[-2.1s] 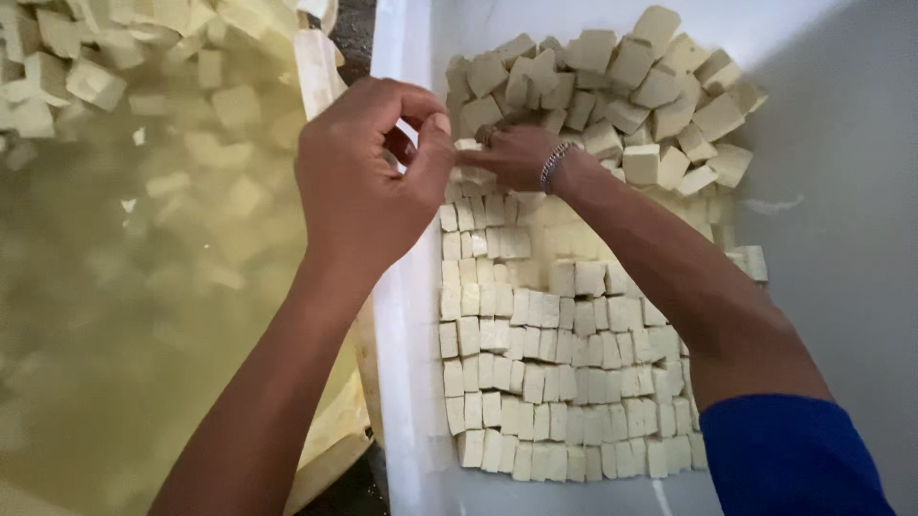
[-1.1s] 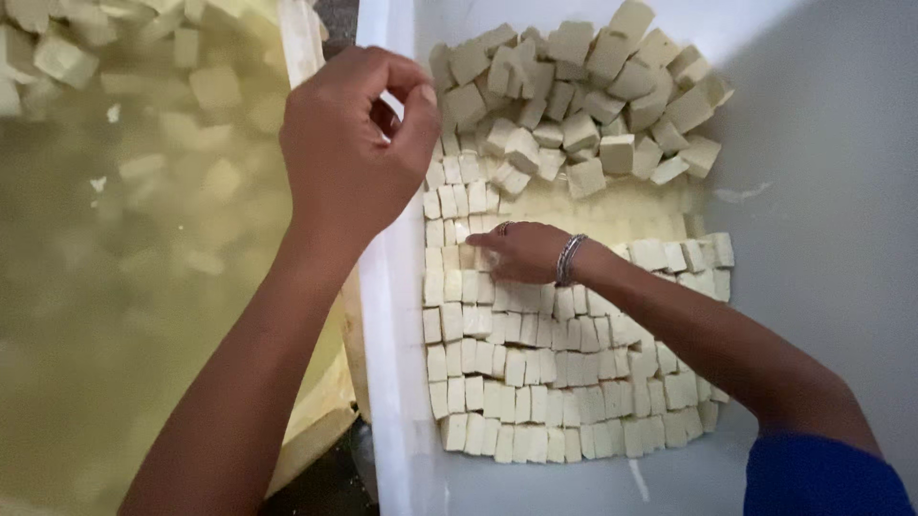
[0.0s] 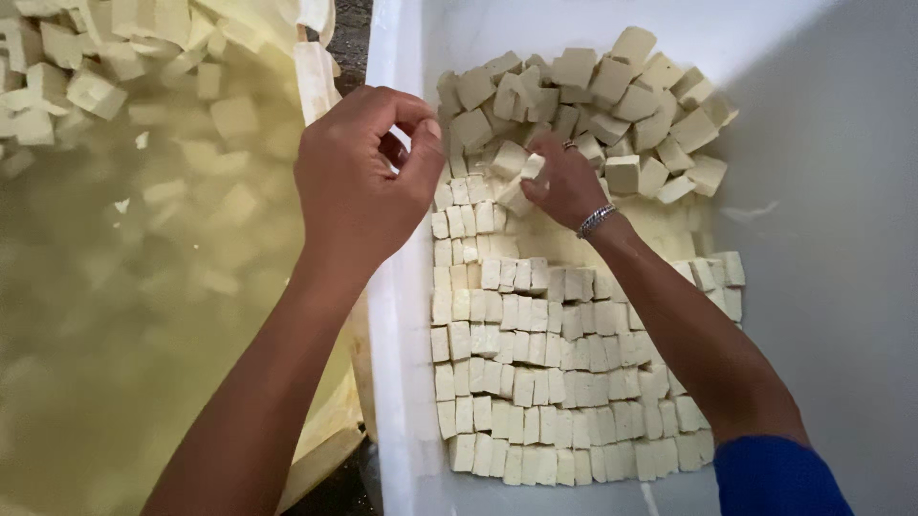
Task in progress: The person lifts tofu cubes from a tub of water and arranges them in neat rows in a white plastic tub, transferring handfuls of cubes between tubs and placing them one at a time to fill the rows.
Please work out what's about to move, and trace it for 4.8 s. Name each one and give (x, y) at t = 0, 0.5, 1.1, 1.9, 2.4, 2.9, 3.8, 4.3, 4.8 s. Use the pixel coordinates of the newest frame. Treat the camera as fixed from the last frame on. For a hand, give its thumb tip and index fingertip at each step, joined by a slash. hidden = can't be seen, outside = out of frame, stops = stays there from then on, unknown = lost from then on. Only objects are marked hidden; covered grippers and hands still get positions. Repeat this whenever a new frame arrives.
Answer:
handful of white tofu cubes: (522, 183) (517, 190) (513, 151) (463, 231) (446, 275) (459, 278) stops
handful of white tofu cubes: (621, 173) (621, 173) (621, 173) (621, 173) (621, 173) (622, 171) (590, 191) (569, 144) (589, 142)
right hand: (524, 186)/(534, 150) (504, 208)/(511, 184) (507, 171)/(518, 140) (470, 247)/(465, 206) (450, 287)/(430, 263) (608, 172)/(620, 148) (573, 202)/(592, 180) (561, 164)/(576, 127) (573, 167)/(590, 128)

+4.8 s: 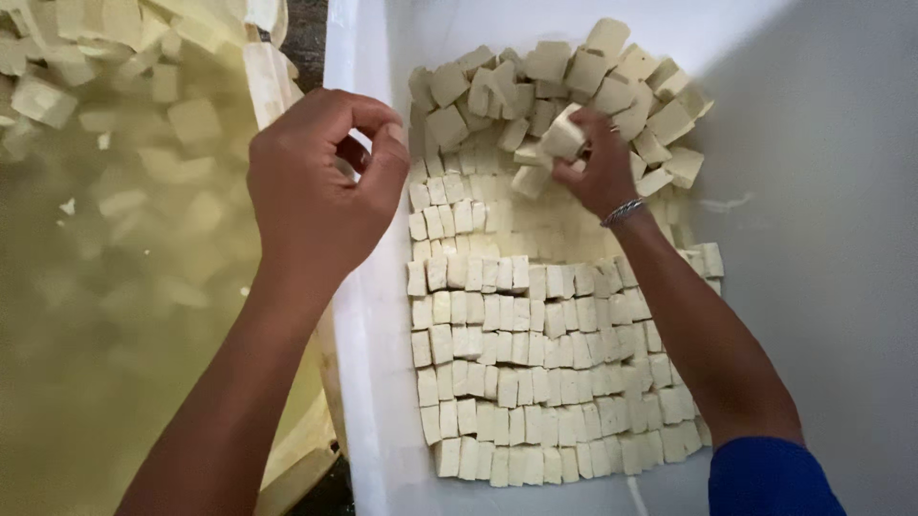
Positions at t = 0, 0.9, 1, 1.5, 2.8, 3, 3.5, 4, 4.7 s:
handful of white tofu cubes: (564, 136) (505, 179) (505, 175) (665, 221) (668, 243) stops
handful of white tofu cubes: hidden (694, 166) (694, 166) (694, 166) (694, 166) (698, 154) (668, 130) (690, 98) (578, 63)
left hand: (388, 129)/(389, 129) (372, 134)/(375, 134) (371, 131)/(375, 128) (434, 151)/(422, 148) (514, 159)/(499, 164) (539, 122)/(535, 98) (521, 120)/(509, 97) (529, 118)/(514, 90) (536, 68)/(527, 34)
right hand: (550, 161)/(565, 121) (509, 200)/(498, 171) (506, 201)/(495, 169) (657, 232)/(627, 218) (633, 208)/(655, 155) (663, 184)/(681, 141) (646, 150)/(662, 118) (654, 108)/(689, 75) (573, 103)/(580, 46)

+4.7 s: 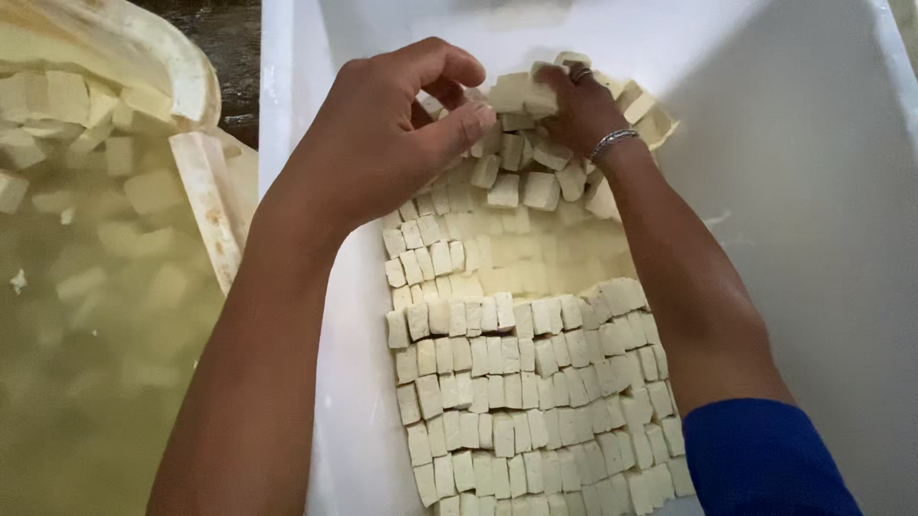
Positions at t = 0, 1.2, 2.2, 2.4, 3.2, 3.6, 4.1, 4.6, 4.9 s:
handful of white tofu cubes: (536, 95) (523, 87) (587, 279) (594, 273) stops
handful of white tofu cubes: hidden hidden (622, 170) (594, 148) (563, 128) (532, 150) (512, 188) (510, 217) (519, 273)
left hand: (486, 116)/(475, 81) (514, 122)/(503, 85) (451, 123)/(434, 96) (446, 119)/(427, 93) (452, 148)/(435, 112) (459, 143)/(441, 109) (460, 133)/(445, 100) (465, 126)/(445, 92) (465, 122)/(445, 89)
right hand: (541, 127)/(542, 73) (528, 119)/(527, 52) (576, 271)/(549, 249) (594, 165)/(585, 147) (570, 145)/(577, 114) (537, 173)/(530, 139) (524, 204)/(505, 178) (526, 243)/(506, 215) (533, 286)/(505, 262)

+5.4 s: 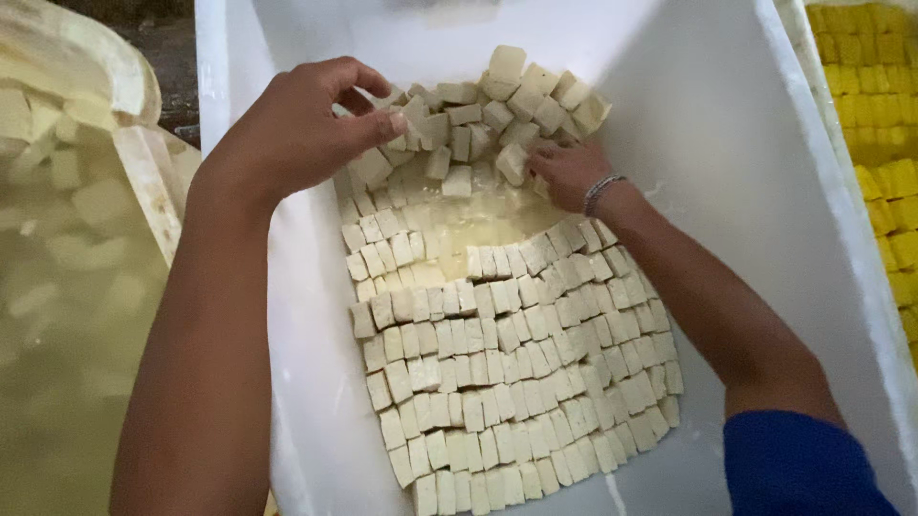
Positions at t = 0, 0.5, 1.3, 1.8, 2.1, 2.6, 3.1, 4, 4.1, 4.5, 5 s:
handful of white tofu cubes: (544, 175) (533, 138) (516, 169) (453, 159) (463, 149) (419, 224) (420, 275) (434, 270) stops
handful of white tofu cubes: hidden hidden (567, 160) (567, 160) (567, 160) (567, 160) (567, 160) (568, 161) (558, 166) (558, 165) (530, 146)
left hand: (400, 124)/(382, 99) (399, 126)/(375, 98) (406, 117)/(382, 91) (416, 112)/(397, 85) (432, 109)/(409, 79) (428, 111)/(407, 79) (409, 130)/(392, 95) (395, 138)/(370, 102) (395, 138)/(368, 107) (395, 139)/(372, 105) (404, 134)/(385, 102)
right hand: (543, 189)/(523, 180) (517, 165)/(539, 141) (510, 196)/(523, 155) (439, 171)/(475, 129) (444, 169)/(487, 115) (442, 252)/(431, 205) (465, 301)/(415, 277) (555, 178)/(580, 154) (544, 176)/(571, 157) (547, 174)/(571, 151) (533, 174)/(540, 138)

